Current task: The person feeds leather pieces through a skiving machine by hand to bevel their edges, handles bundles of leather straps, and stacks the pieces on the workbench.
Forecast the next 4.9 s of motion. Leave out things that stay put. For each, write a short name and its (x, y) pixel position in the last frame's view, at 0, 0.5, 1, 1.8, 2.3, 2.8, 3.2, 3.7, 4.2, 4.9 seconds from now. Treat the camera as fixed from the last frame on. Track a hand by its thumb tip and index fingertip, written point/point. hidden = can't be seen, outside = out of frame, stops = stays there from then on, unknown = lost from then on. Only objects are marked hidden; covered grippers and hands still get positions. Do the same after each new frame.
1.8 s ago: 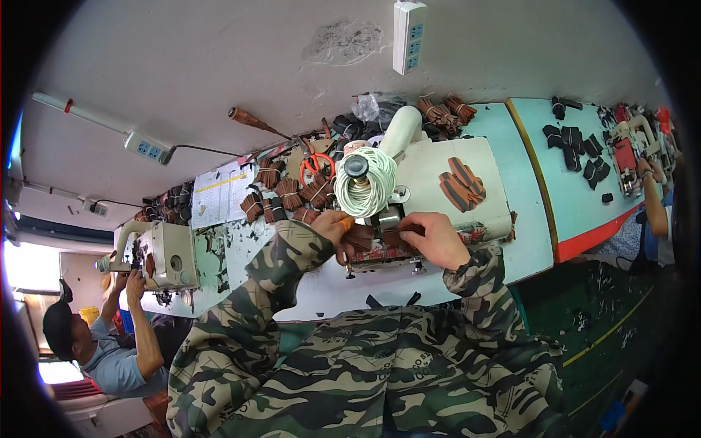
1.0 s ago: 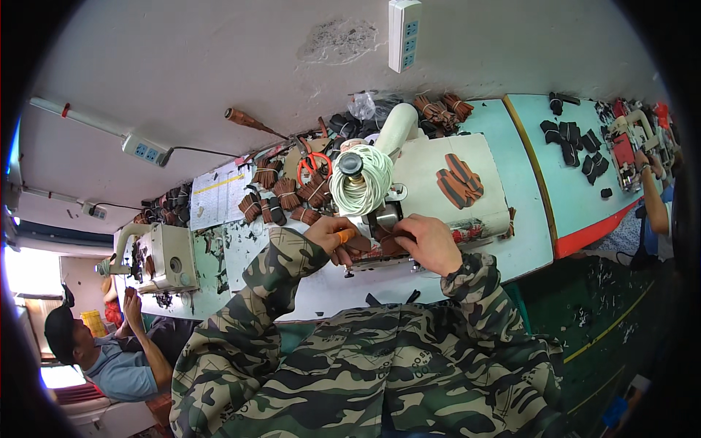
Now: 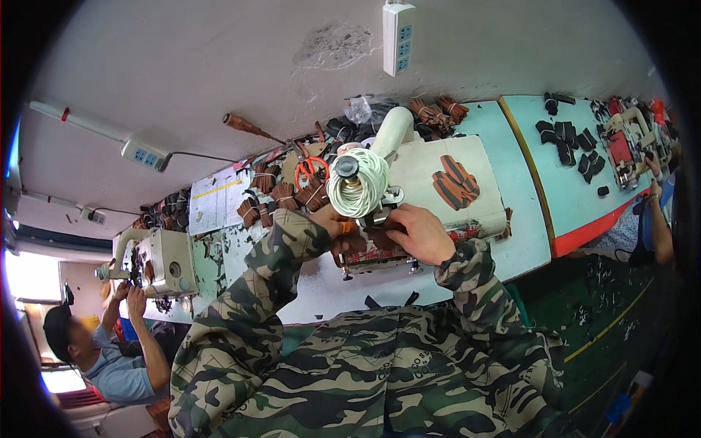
handful of brown leather strips: (357, 241) (368, 242) (429, 225) (384, 249) (377, 252) (369, 251) (346, 242) (353, 242) (360, 244) (363, 244)
left hand: (354, 223)/(360, 231) (356, 234)/(359, 234) (421, 233)/(420, 192) (383, 261)/(382, 243) (367, 249)/(380, 248) (353, 237)/(367, 241) (334, 225)/(347, 234) (341, 217)/(354, 223) (346, 229)/(356, 237) (350, 232)/(359, 238)
right hand: (395, 232)/(392, 221) (397, 236)/(394, 225) (429, 226)/(435, 215) (384, 260)/(391, 237) (394, 249)/(392, 240) (382, 241)/(384, 245) (391, 230)/(396, 227) (398, 232)/(397, 227) (387, 233)/(386, 226) (387, 233)/(388, 225)

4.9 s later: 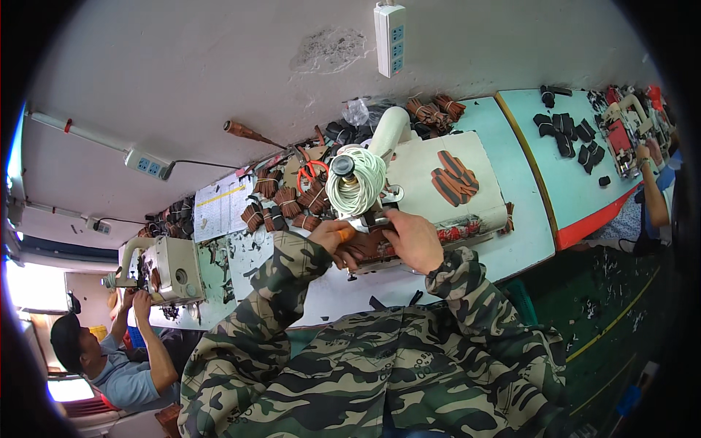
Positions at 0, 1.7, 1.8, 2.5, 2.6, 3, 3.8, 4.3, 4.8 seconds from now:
stack of brown leather strips with dark stripes: (455, 178) (455, 178) (455, 178) (445, 188) (439, 186) (440, 190) (433, 172) (358, 326) (339, 325)
left hand: (352, 233)/(362, 239) (351, 234)/(356, 243) (356, 232)/(360, 243) (430, 236)/(415, 207) (433, 231)/(418, 202) (433, 234)/(415, 204) (414, 256)/(399, 221) (374, 304)/(383, 292) (368, 320)/(375, 297)
right hand: (388, 232)/(389, 225) (397, 236)/(398, 227) (393, 235)/(395, 227) (453, 174)/(478, 162) (432, 201)/(461, 175) (441, 206)/(451, 188) (425, 193)/(428, 197) (363, 332)/(363, 324) (357, 332)/(357, 323)

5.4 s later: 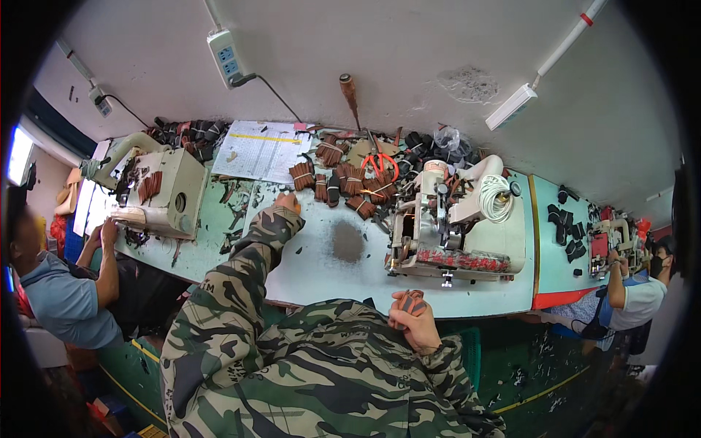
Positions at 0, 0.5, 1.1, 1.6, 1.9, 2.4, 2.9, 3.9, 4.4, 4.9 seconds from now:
stack of brown leather strips with dark stripes: (412, 303) (400, 289) (459, 294) (467, 289) (487, 294) (500, 313) (483, 294) (500, 273) (506, 265) (507, 269)
thin pale tie band: hidden hidden (449, 277) (473, 299) (489, 308) (509, 321) (502, 288) (504, 271) (505, 265) (583, 289)
left hand: (297, 208)/(295, 200) (397, 271)/(401, 267) (446, 273)/(448, 274) (466, 305)/(464, 303) (477, 318)/(473, 317) (473, 325)/(476, 310) (512, 299)/(504, 288) (466, 308)/(465, 306) (419, 308)/(417, 299) (353, 263)/(349, 260)
right hand: (395, 310)/(395, 300) (385, 293)/(383, 290) (448, 287)/(448, 285) (457, 295)/(456, 294) (477, 298)/(476, 298) (512, 330)/(508, 317) (473, 305)/(480, 297) (467, 320)/(464, 310) (497, 273)/(507, 268) (551, 390)/(543, 382)

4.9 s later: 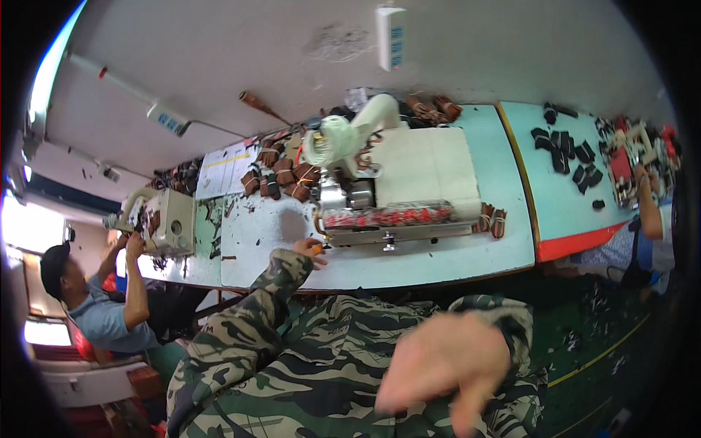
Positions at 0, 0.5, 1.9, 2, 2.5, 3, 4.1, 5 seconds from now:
bundle of dark grey and brown leather pieces: hidden hidden hidden hidden hidden hidden (283, 177) (292, 240)
left hand: (317, 246)/(318, 244) (337, 248)/(343, 250) (300, 179)/(290, 176) (289, 180)/(283, 178) (281, 192)/(277, 188) (303, 180)/(289, 167) (296, 176)/(285, 168) (288, 246)/(288, 244)
right hand: (430, 402)/(396, 384) (126, 341)/(126, 337) (407, 254)/(410, 255) (407, 254)/(409, 255) (408, 253)/(411, 253) (411, 254)/(413, 254) (408, 252)/(411, 255) (286, 232)/(289, 247)

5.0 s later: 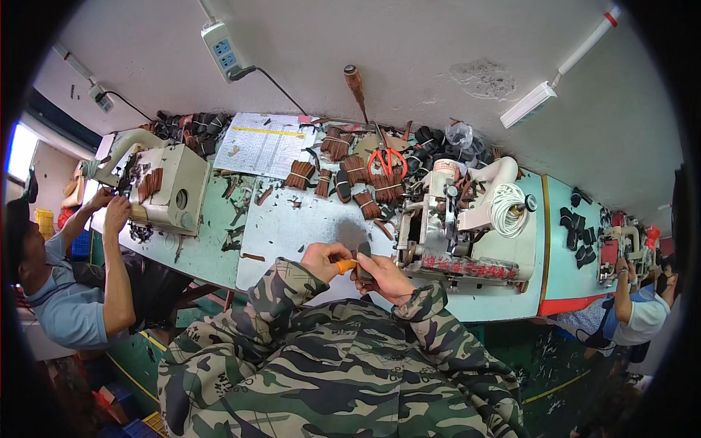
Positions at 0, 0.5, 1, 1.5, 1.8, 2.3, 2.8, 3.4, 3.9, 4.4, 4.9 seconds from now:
bundle of dark grey and brown leather pieces: (363, 262) (354, 276) (350, 241) (350, 241) (350, 241) (350, 241) (350, 241) (347, 238) (350, 229) stops
left hand: (352, 265)/(350, 262) (296, 209)/(298, 209) (324, 216)/(326, 204) (450, 199)/(458, 185) (441, 194)/(445, 175) (443, 181)/(452, 167) (344, 215)/(344, 201) (336, 258)/(333, 236) (337, 258)/(337, 238) (343, 256)/(338, 255) (343, 254)/(344, 252)
right hand: (362, 253)/(354, 268) (349, 284)/(353, 270) (365, 273)/(368, 251) (440, 268)/(440, 238) (436, 266)/(435, 236) (416, 254)/(420, 231) (393, 268)/(398, 247) (355, 260)/(363, 240) (351, 262)/(356, 247) (345, 266)/(351, 250) (353, 263)/(355, 254)

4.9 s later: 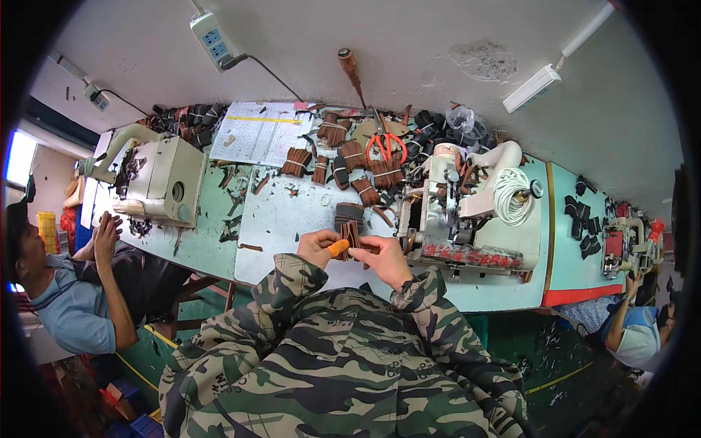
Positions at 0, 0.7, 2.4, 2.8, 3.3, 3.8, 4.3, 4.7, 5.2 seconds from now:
small stack of brown leather pieces: (348, 235) (503, 236) hidden hidden hidden (449, 270) (431, 255) (436, 249) (419, 235)
left hand: (344, 244)/(344, 242) (474, 258)/(486, 254) (386, 191)/(387, 190) (383, 190)/(386, 188) (376, 193)/(373, 192) (432, 271)/(436, 254) (421, 264)/(427, 245) (435, 237)/(436, 243) (420, 214)/(413, 225)
right hand: (353, 253)/(357, 244) (504, 248)/(508, 242) (436, 278)/(441, 278) (437, 280)/(440, 282) (439, 189)/(439, 175) (452, 281)/(454, 262) (435, 261)/(445, 241) (448, 251)/(449, 243) (460, 240)/(459, 237)

